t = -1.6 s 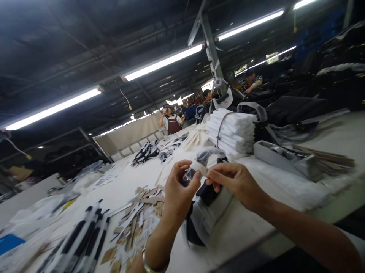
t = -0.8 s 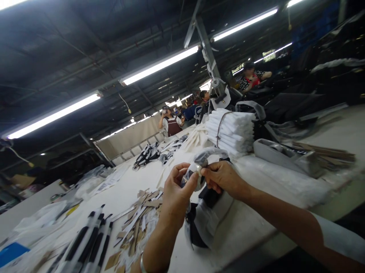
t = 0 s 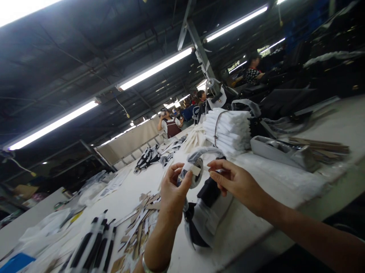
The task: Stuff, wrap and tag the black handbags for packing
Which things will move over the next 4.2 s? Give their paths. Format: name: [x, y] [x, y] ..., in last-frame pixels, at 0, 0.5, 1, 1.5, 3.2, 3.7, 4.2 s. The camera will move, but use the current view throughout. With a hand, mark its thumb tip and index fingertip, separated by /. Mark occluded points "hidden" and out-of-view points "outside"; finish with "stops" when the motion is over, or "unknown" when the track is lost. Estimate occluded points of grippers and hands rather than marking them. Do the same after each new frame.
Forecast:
left hand: [193, 170]/[185, 166] [197, 173]/[188, 168] [197, 174]/[189, 169] [202, 180]/[193, 172] [171, 213]/[173, 208] [174, 204]/[173, 200] [173, 205]/[171, 200]
right hand: [209, 172]/[207, 167] [200, 172]/[201, 174] [194, 174]/[199, 182] [201, 167]/[208, 178] unknown

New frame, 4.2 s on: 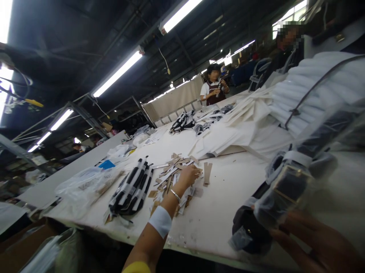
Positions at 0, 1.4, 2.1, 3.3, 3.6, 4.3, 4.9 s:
black handbag wrapped in white foam: hidden [276, 205] [269, 208] [281, 218] [286, 221] [281, 220] [271, 217]
brown hang tag with string: hidden [225, 174] hidden hidden hidden [318, 215] [301, 239]
left hand: [201, 174]/[200, 170] [222, 153]/[220, 140] [278, 191]/[264, 180] [275, 170]/[261, 144] [268, 162]/[254, 141] [235, 174]/[231, 156] [220, 188]/[226, 176]

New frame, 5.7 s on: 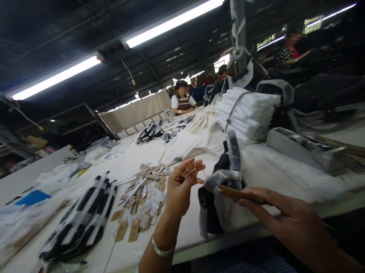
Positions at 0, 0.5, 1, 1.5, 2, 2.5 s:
brown hang tag with string: [230, 193] [214, 176] [209, 178] [206, 179] [187, 199] [216, 218]
left hand: [198, 172]/[193, 161] [217, 180]/[209, 149] [214, 185]/[206, 150] [210, 180]/[194, 150] [186, 199]/[177, 195] [223, 235]/[228, 229]
right hand: [243, 200]/[240, 193] [220, 170]/[211, 152] [212, 174]/[201, 158] [223, 168]/[216, 151] [217, 180]/[202, 170] [214, 169]/[201, 166]

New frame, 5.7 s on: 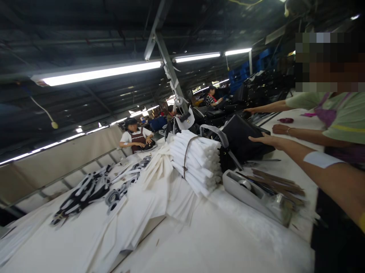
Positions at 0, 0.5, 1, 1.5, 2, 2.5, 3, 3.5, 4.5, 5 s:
black handbag with gold clasp: [246, 138] [249, 130] [254, 116] hidden hidden hidden hidden hidden hidden hidden

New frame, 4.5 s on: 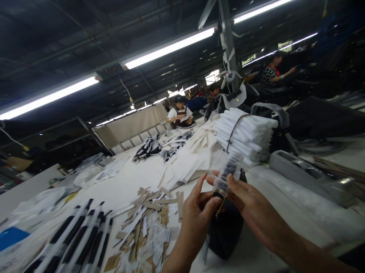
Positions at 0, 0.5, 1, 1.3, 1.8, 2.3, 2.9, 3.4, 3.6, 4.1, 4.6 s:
black handbag with gold clasp: [226, 220] [227, 219] [224, 217] [223, 219] [227, 216] [229, 210] [228, 211] [227, 210] [227, 211] [248, 231] [238, 225]
left hand: [221, 196]/[206, 175] [209, 190]/[206, 177] [201, 200]/[202, 195] [191, 203]/[197, 197] [208, 208]/[215, 204] [191, 217]/[192, 197] [202, 202]/[200, 208] unknown
right hand: [226, 174]/[211, 173] [220, 185]/[209, 173] [224, 181]/[212, 173] [208, 201]/[204, 181] [223, 209]/[215, 199] [237, 157]/[231, 166] [235, 161]/[228, 164] [230, 162]/[220, 156] [233, 161]/[227, 164] [236, 165]/[238, 171] [248, 209]/[234, 192]

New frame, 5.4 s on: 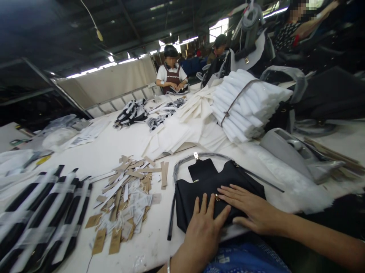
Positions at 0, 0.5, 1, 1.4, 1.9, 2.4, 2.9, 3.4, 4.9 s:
left hand: [222, 228]/[229, 207] [222, 224]/[228, 208] [221, 226]/[227, 208] [209, 207]/[213, 198] [206, 190]/[212, 185] [209, 192]/[210, 185] [208, 190]/[209, 188] [209, 188]/[208, 190] [208, 204]/[207, 199]
right hand: [236, 218]/[218, 198] [195, 161]/[194, 157] [218, 187]/[209, 187] [221, 187]/[213, 189] [219, 189]/[213, 186] [216, 198]/[211, 176] [216, 198]/[210, 178] [216, 199]/[209, 181] [216, 194]/[208, 189]

